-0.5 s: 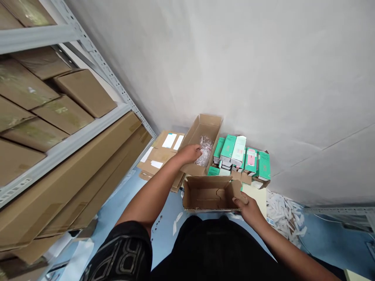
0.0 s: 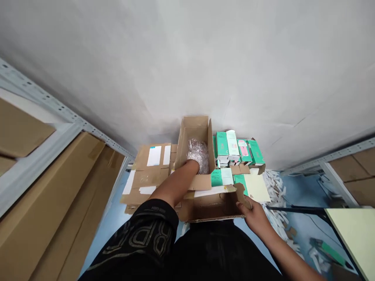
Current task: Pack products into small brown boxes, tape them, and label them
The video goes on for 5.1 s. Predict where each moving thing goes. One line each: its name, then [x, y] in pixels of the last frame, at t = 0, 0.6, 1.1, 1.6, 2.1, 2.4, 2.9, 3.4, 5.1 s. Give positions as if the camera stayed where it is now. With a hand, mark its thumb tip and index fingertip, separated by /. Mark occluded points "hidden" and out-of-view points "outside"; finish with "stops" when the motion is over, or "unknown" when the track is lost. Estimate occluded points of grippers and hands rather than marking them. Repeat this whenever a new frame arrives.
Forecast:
small brown cardboard box: [212, 205] [206, 203] [221, 204] [229, 215] [350, 261] outside outside outside outside
white padding sheet: hidden hidden [222, 218] [235, 218] [350, 262] outside outside outside hidden
right hand: [237, 202]/[236, 203] [236, 208]/[234, 205] [237, 211]/[235, 210] [258, 227]/[255, 227] [373, 280]/[356, 270] outside unknown

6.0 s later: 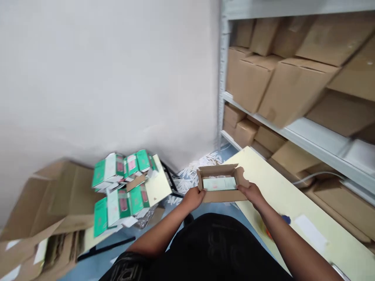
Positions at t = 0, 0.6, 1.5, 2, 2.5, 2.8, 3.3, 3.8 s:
small brown cardboard box: [221, 183] [134, 207] [99, 228] [71, 258] [69, 261] [67, 255] [58, 263] [65, 261]
green and white product carton: [219, 183] [126, 210] [88, 233] [60, 257] [59, 259] [55, 258] [57, 259] [60, 261]
clear bubble wrap piece: hidden hidden hidden hidden hidden [14, 216] outside [23, 270]
left hand: [205, 189]/[203, 194] [96, 235]/[109, 232] [68, 204]/[68, 203] [95, 204]/[99, 195] [89, 205]/[92, 200] [21, 213]/[26, 207] outside outside
right hand: [237, 186]/[238, 187] [155, 196]/[160, 195] [109, 212]/[113, 214] [81, 241]/[89, 241] [81, 244]/[90, 242] [78, 244]/[86, 243] [70, 255]/[74, 256] [99, 248]/[104, 248]

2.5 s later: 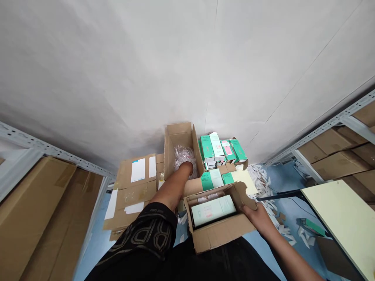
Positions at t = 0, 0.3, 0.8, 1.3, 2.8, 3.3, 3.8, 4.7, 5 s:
small brown cardboard box: [218, 215] [215, 209] [211, 214] [241, 218] [354, 201] [374, 216] outside outside outside
green and white product carton: [213, 210] [211, 208] [219, 210] [250, 216] [359, 200] outside outside outside outside
clear bubble wrap piece: hidden [186, 155] [212, 211] [248, 213] [360, 196] outside outside outside outside
left hand: [202, 169]/[199, 164] [190, 154]/[189, 150] [205, 230]/[209, 231] [239, 229]/[245, 237] [340, 184]/[335, 179] [354, 197]/[343, 189] [367, 203]/[349, 197] [369, 202]/[370, 201] [373, 196]/[372, 198]
right hand: [242, 206]/[240, 208] [240, 205]/[238, 206] [236, 212]/[235, 215] [265, 219]/[263, 221] outside/[374, 230] outside outside outside outside

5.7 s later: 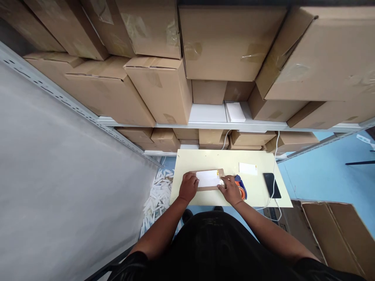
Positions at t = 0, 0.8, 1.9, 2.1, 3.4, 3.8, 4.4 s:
orange and blue tape dispenser: [240, 187] [237, 186] [204, 176] [203, 178] [209, 179] [243, 175] [231, 184]
left hand: [198, 180]/[199, 181] [202, 182]/[205, 179] [197, 173]/[200, 174] [196, 174]/[198, 177] [199, 186]/[198, 173] stops
right hand: [220, 185]/[220, 178] [239, 187]/[240, 186] [209, 181]/[206, 171] [210, 184]/[205, 172] [214, 184]/[210, 171] [250, 180]/[243, 168] [234, 184]/[233, 179]

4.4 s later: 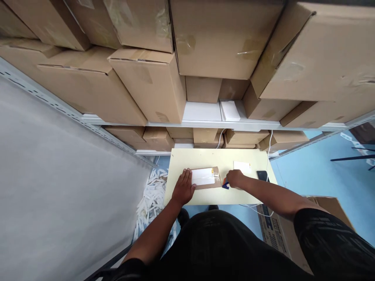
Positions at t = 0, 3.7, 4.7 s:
orange and blue tape dispenser: [226, 183] [234, 185] [226, 192]
left hand: [195, 184]/[193, 171] [185, 203]/[182, 206] [218, 183]/[217, 190]
right hand: [230, 183]/[228, 178] [265, 198]/[264, 197] [233, 196]/[233, 184]

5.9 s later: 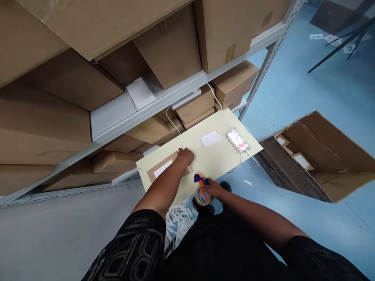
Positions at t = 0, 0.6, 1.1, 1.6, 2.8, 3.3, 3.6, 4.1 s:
orange and blue tape dispenser: [203, 190] [195, 195] [185, 171] hidden hidden [192, 172] [196, 197] [186, 171]
right hand: [204, 189]/[203, 183] [195, 194]/[195, 189] [184, 171]/[185, 169] unknown

